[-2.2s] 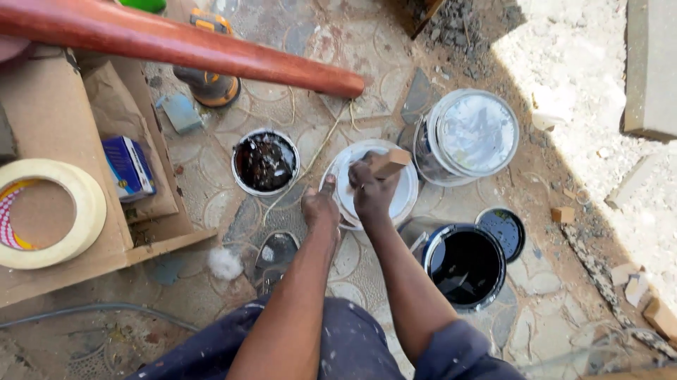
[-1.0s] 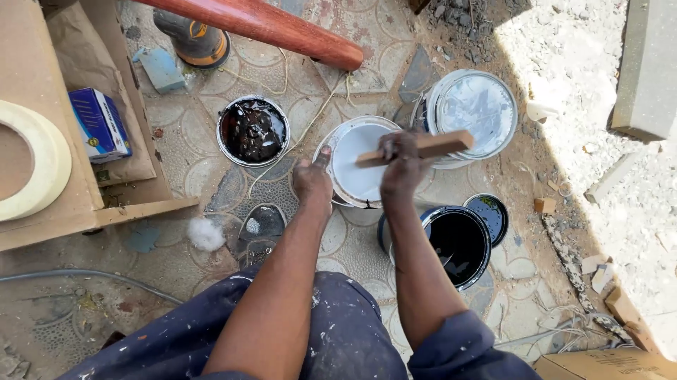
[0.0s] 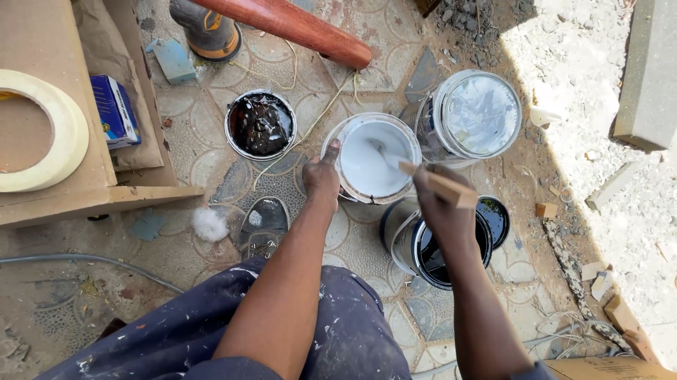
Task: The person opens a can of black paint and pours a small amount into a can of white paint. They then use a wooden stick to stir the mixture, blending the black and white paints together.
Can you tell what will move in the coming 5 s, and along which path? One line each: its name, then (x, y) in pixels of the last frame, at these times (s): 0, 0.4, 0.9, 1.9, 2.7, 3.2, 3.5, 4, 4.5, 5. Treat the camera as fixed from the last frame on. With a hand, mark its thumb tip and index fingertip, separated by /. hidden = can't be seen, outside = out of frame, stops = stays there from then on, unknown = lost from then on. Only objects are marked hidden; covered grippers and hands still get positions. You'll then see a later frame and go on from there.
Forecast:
wooden stirring stick: (428, 179) (402, 169) (425, 178) (422, 166) (401, 193) (425, 164) (427, 166) (426, 152) (398, 148) (435, 179)
left hand: (331, 143)/(329, 158) (338, 142)/(337, 156) (338, 142)/(336, 156) (337, 143)/(341, 160) (342, 150)/(342, 166) (341, 148)/(343, 165) (341, 151)/(339, 162) (341, 152)/(342, 164) stops
right hand: (403, 175)/(409, 164) (381, 167)/(390, 163) (394, 169)/(407, 162) (401, 163)/(405, 165) (375, 194)/(371, 189) (391, 165)/(394, 160) (392, 165)/(394, 164) (391, 153)/(395, 147) (369, 160)/(377, 151) (406, 176)/(409, 169)

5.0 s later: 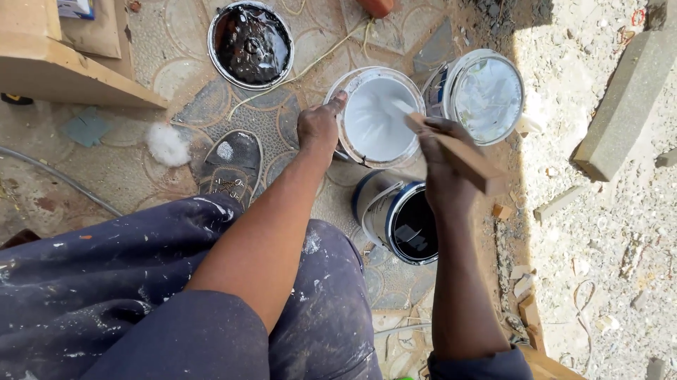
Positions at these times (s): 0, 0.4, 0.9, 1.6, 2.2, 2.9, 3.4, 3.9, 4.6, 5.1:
wooden stirring stick: (449, 147) (414, 152) (456, 131) (406, 132) (407, 121) (451, 132) (454, 121) (435, 144) (407, 164) (404, 154)
left hand: (342, 100)/(340, 119) (342, 99)/(340, 119) (345, 97)/(343, 118) (346, 97)/(343, 121) (347, 94)/(340, 116) (343, 97)/(333, 115) (341, 98)/(319, 126) (331, 147)/(322, 164) (380, 126)/(355, 125) (340, 106)/(333, 114)
right hand: (419, 137)/(424, 131) (385, 147)/(385, 139) (415, 117)/(422, 113) (387, 130)/(393, 124) (376, 122)/(384, 123) (413, 116)/(413, 122) (427, 103)/(429, 101) (431, 137)/(426, 122) (403, 147)/(405, 152) (400, 136)/(391, 144)

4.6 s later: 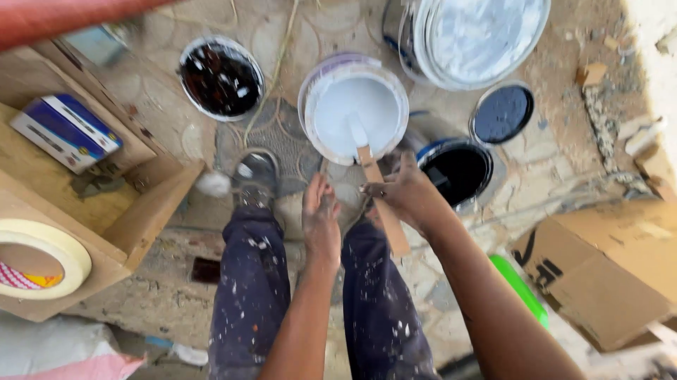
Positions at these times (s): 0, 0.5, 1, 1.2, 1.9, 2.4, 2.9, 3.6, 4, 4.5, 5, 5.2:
wooden stirring stick: (379, 193) (373, 186) (375, 168) (371, 135) (356, 185) (371, 171) (382, 173) (365, 224) (370, 206) (348, 215) (375, 270) (348, 217)
left hand: (333, 192)/(320, 176) (307, 143)/(310, 140) (311, 138)/(312, 136) (312, 140)/(314, 138) (310, 140)/(313, 138) (310, 142)/(312, 141) (285, 132)/(295, 136) (296, 117)/(300, 118) (293, 142)/(293, 122) (292, 149)/(293, 147) (286, 170)/(282, 162) (296, 214)/(295, 196)
right hand: (365, 190)/(381, 168) (362, 174)/(362, 171) (370, 138)/(369, 134) (344, 120)/(338, 138) (353, 162)/(346, 166) (360, 162)/(359, 165) (376, 173)/(373, 153) (364, 247)/(367, 220) (372, 234)/(372, 213) (355, 227)/(351, 208) (388, 305)/(379, 270) (353, 237)/(351, 233)

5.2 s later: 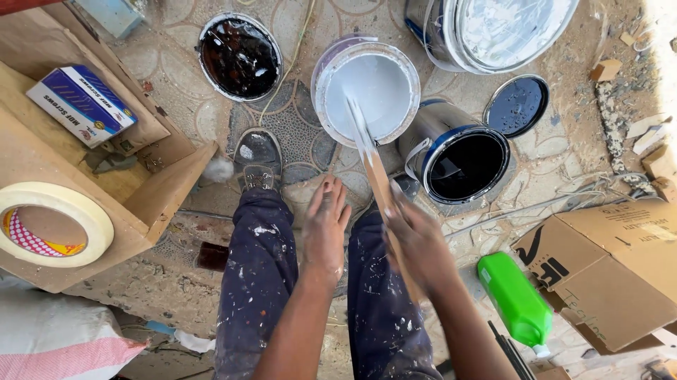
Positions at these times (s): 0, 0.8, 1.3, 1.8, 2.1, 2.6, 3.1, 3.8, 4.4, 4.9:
wooden stirring stick: (381, 192) (366, 143) (396, 226) (358, 161) (388, 231) (357, 151) (386, 227) (372, 136) (397, 143) (399, 115)
left hand: (327, 188)/(323, 172) (288, 140)/(317, 134) (286, 139)/(321, 134) (292, 138)/(320, 130) (289, 135)/(318, 132) (296, 136)/(320, 129) (295, 134)/(323, 131) (329, 126)/(317, 121) (302, 122)/(324, 118) (295, 110)/(320, 113)
right hand: (386, 211)/(382, 209) (370, 195)/(372, 170) (405, 278)/(414, 251) (357, 213)/(365, 180) (393, 287)/(404, 257) (352, 216)/(357, 188) (391, 299)/(403, 261) (363, 156)/(370, 140) (370, 130)/(375, 109) (374, 118)/(387, 107)

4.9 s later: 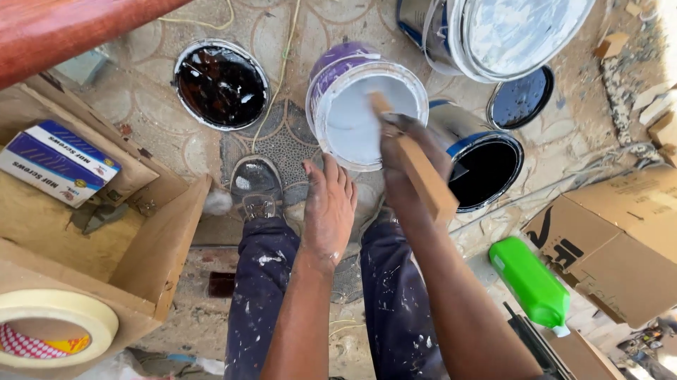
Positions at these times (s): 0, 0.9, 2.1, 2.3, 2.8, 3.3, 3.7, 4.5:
wooden stirring stick: (415, 158) (418, 171) (417, 193) (400, 187) (371, 183) (396, 213) (432, 192) (426, 163)
left hand: (301, 168)/(325, 154) (300, 167)/(336, 148) (304, 172)/(340, 155) (302, 170)/(339, 151) (302, 171)/(346, 149) (305, 170)/(344, 146) (317, 186)/(339, 175) (424, 207)/(423, 179)
right hand: (388, 164)/(400, 150) (399, 160)/(401, 154) (418, 155)/(426, 141) (414, 171)/(426, 156) (366, 182)/(371, 174) (390, 191)/(401, 175) (424, 190)/(445, 163) (490, 213)/(482, 206)

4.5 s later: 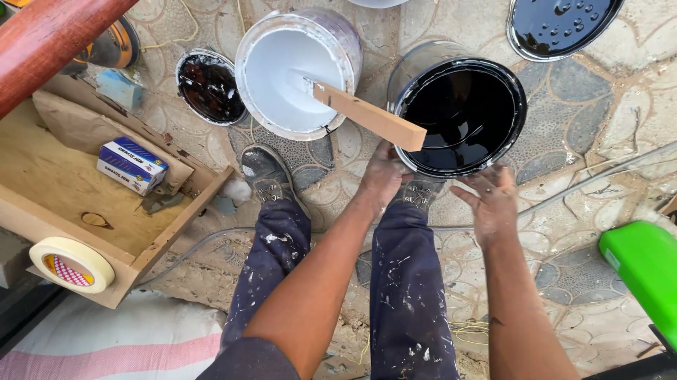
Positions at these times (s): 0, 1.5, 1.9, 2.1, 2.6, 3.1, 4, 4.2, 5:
wooden stirring stick: (363, 114) (363, 114) (364, 110) (331, 136) (283, 172) (290, 171) (282, 167) stops
open can of black paint: (458, 112) (474, 81) (467, 84) (466, 82) (453, 146) (393, 154) (348, 155) (352, 155) (349, 160)
left hand: (408, 171)/(408, 138) (417, 138)/(417, 130) (319, 116)/(364, 114) (321, 146)/(328, 141) (270, 177)/(284, 170) (269, 179)/(276, 160) (260, 175)/(270, 161) (256, 175)/(267, 162) (254, 172)/(265, 164)
right hand: (490, 168)/(484, 161) (468, 124)/(460, 99) (473, 136)/(470, 111) (476, 141)/(476, 116) (481, 201)/(485, 168) (432, 227)/(429, 199) (380, 231)/(410, 182) (386, 233)/(414, 190) (384, 246)/(412, 193)

